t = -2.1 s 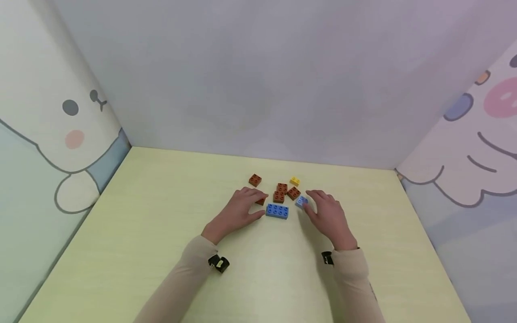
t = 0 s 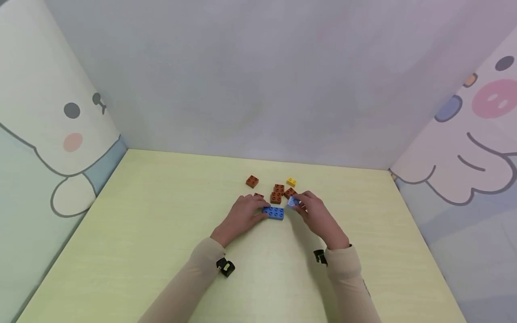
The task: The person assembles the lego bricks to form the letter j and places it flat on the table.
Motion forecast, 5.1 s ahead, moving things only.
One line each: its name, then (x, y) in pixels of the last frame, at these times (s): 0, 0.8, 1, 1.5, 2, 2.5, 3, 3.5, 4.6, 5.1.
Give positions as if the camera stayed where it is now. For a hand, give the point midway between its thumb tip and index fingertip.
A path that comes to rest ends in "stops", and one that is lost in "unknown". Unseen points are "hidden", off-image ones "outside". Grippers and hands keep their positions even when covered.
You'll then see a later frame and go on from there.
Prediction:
light blue square brick: (293, 203) (285, 207) stops
left hand: (270, 213) (270, 213) (270, 213) (270, 213) (270, 214) (270, 214) (270, 214) (265, 205) (258, 200) (260, 201)
right hand: (293, 206) (286, 210) (284, 211) (285, 213) (284, 215) (284, 215) (282, 215) stops

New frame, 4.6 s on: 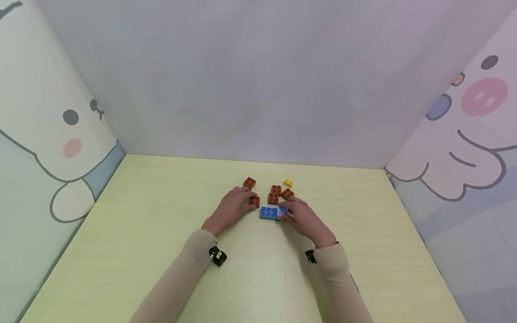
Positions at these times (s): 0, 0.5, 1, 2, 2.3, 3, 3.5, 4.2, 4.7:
left hand: (257, 204) (258, 204) (261, 207) (264, 213) (264, 213) (261, 214) (257, 215) (274, 215) (274, 214)
right hand: (278, 214) (279, 215) (280, 215) (279, 215) (279, 214) (280, 215) (292, 205) (289, 197) (290, 197)

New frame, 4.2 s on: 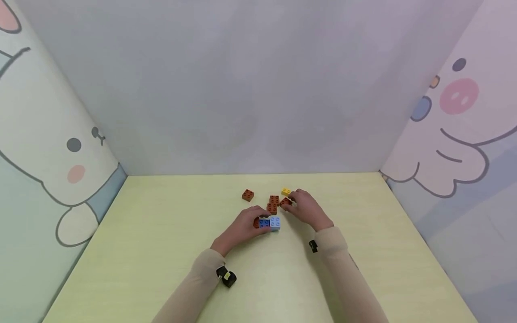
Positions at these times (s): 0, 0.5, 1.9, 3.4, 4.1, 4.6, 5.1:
brown square brick: (285, 203) (286, 202) (276, 213) (275, 216) stops
right hand: (286, 207) (287, 206) (276, 216) (274, 218) (274, 218) (276, 207) (271, 208)

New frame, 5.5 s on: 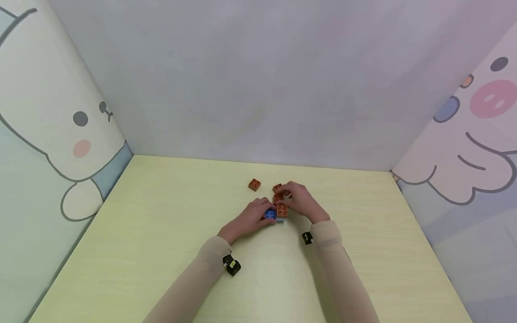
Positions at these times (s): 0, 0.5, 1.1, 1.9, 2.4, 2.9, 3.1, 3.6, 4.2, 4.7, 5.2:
brown square brick: (278, 198) (279, 199) (285, 194) (283, 203) (281, 207) stops
right hand: (277, 200) (278, 201) (281, 198) (281, 206) (280, 210) stops

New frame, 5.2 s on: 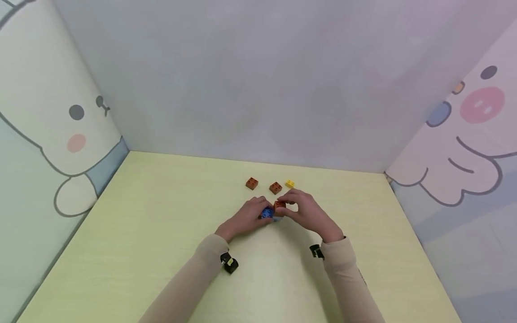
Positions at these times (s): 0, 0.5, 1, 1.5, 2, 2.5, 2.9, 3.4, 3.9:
brown square brick: (275, 188) (275, 188) (275, 188) (274, 187) (274, 188) (276, 188) (278, 190) (280, 194) (283, 199)
right hand: (277, 210) (279, 195) (278, 188) (275, 190) (275, 191) (275, 192) (278, 193) (280, 197) (284, 203)

